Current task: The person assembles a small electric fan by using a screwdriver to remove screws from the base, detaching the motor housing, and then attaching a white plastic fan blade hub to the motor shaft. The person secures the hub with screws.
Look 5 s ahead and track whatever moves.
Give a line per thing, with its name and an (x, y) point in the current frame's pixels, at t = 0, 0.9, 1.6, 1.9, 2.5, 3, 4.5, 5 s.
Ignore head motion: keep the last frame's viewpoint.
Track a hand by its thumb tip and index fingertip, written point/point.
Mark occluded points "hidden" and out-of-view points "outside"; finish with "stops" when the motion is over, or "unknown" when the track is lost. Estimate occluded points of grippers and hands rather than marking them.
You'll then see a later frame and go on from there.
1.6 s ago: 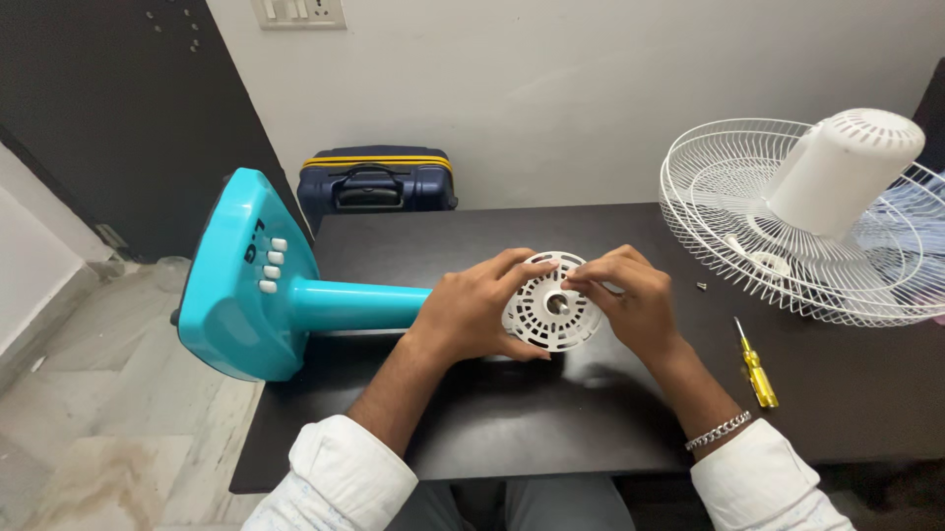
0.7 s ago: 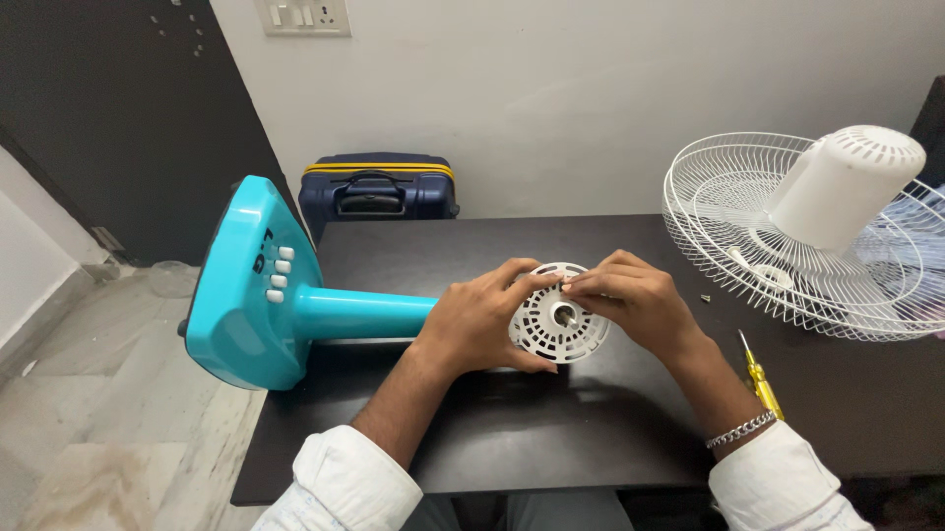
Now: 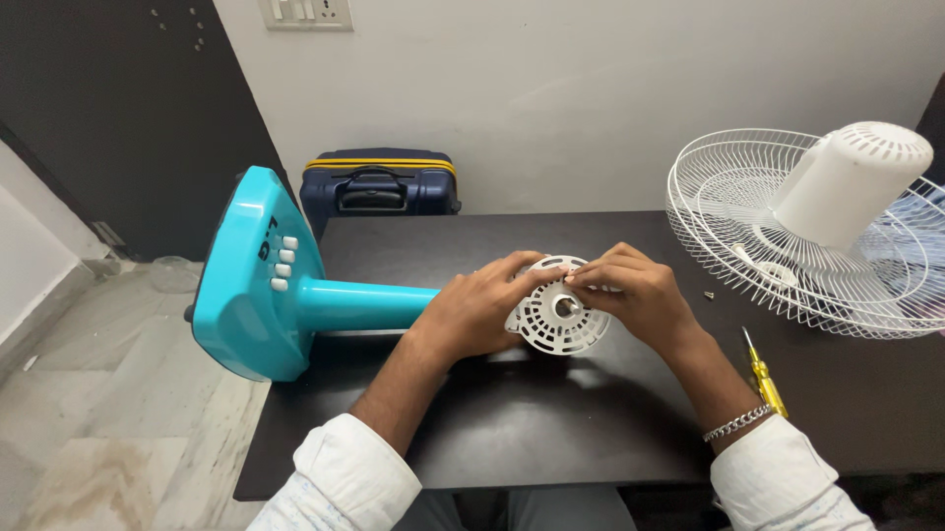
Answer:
left hand: (530, 335)/(559, 271) (526, 344)/(561, 268) (532, 341)/(555, 263) (557, 369)/(557, 264) (556, 366)/(559, 256) (557, 367)/(560, 255) (547, 360)/(556, 251) (543, 363)/(560, 254)
right hand: (573, 294)/(572, 278) (610, 274)/(593, 283) (562, 316)/(590, 282) (566, 313)/(594, 279) (567, 316)/(597, 280) (568, 313)/(597, 281) (562, 326)/(599, 278) (563, 325)/(600, 279)

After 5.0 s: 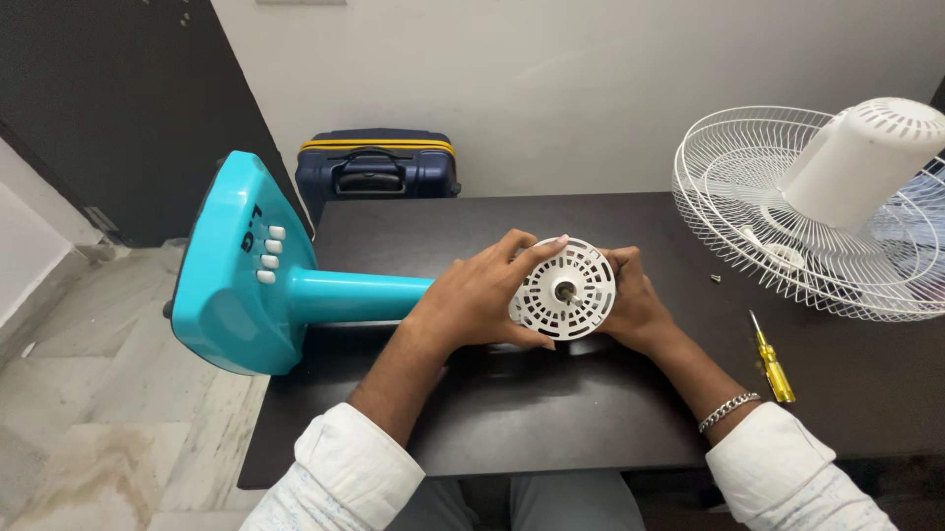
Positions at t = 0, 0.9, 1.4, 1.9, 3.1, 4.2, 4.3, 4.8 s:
small metal screw: hidden hidden hidden hidden (617, 232) (581, 259) (575, 259) (570, 259)
right hand: (566, 310)/(604, 263) (570, 307)/(611, 264) (568, 307)/(608, 263) (572, 335)/(598, 255) (626, 246)/(628, 236) (588, 264)/(590, 251) (585, 265)/(585, 253) (576, 275)/(576, 257)

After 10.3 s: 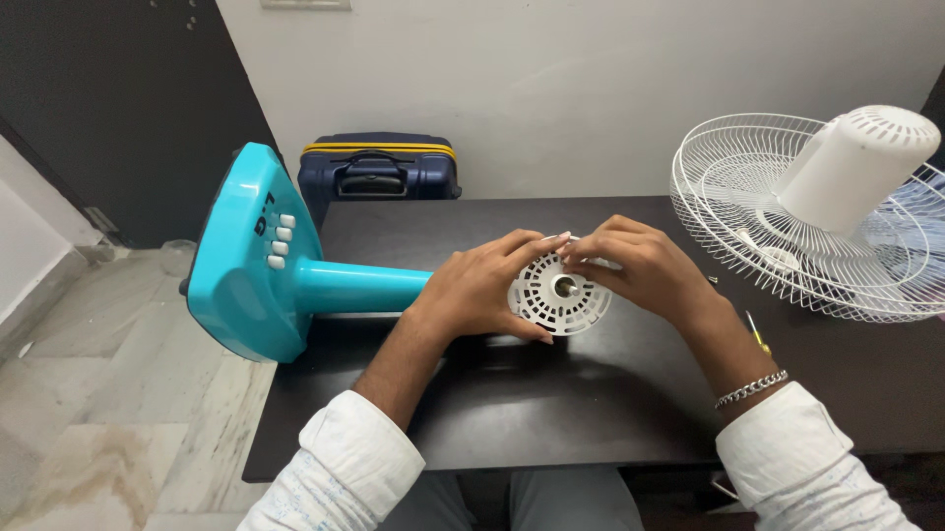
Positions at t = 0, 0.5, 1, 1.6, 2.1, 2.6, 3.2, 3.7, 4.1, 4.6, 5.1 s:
right hand: (568, 274)/(568, 256) (569, 274)/(565, 254) (567, 275)/(562, 258) (567, 272)/(565, 257) (567, 276)/(561, 262) (569, 278)/(565, 259) (569, 275)/(567, 256) (568, 272)/(568, 255) (568, 275)/(571, 257) (616, 237)/(612, 218) (662, 281)/(653, 260)

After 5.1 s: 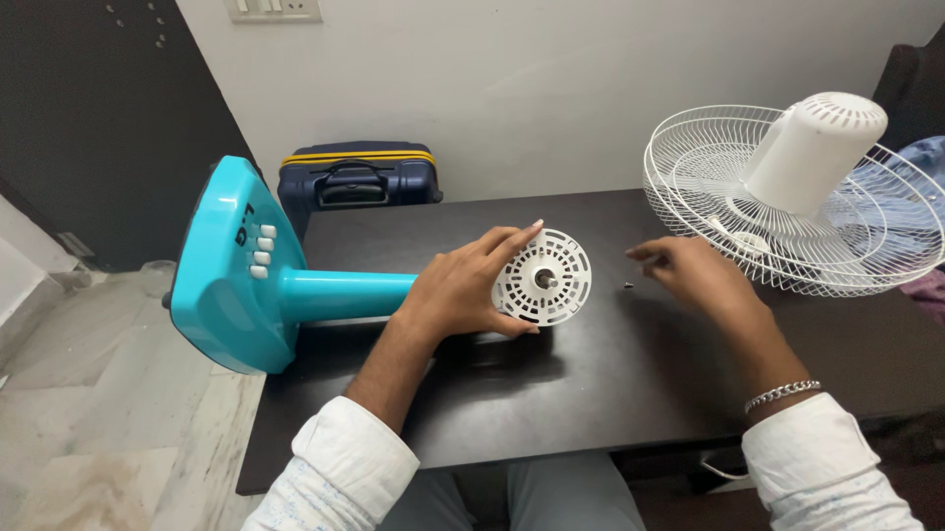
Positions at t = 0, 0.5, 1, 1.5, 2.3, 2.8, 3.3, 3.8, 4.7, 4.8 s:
small metal screw: (628, 285) (626, 289) (627, 285) (618, 295) (551, 306) stops
right hand: (641, 273)/(631, 253) (634, 291)/(618, 282) (638, 291)/(630, 281) (625, 306)/(621, 293) (559, 315)/(558, 303) (546, 318)/(555, 305) stops

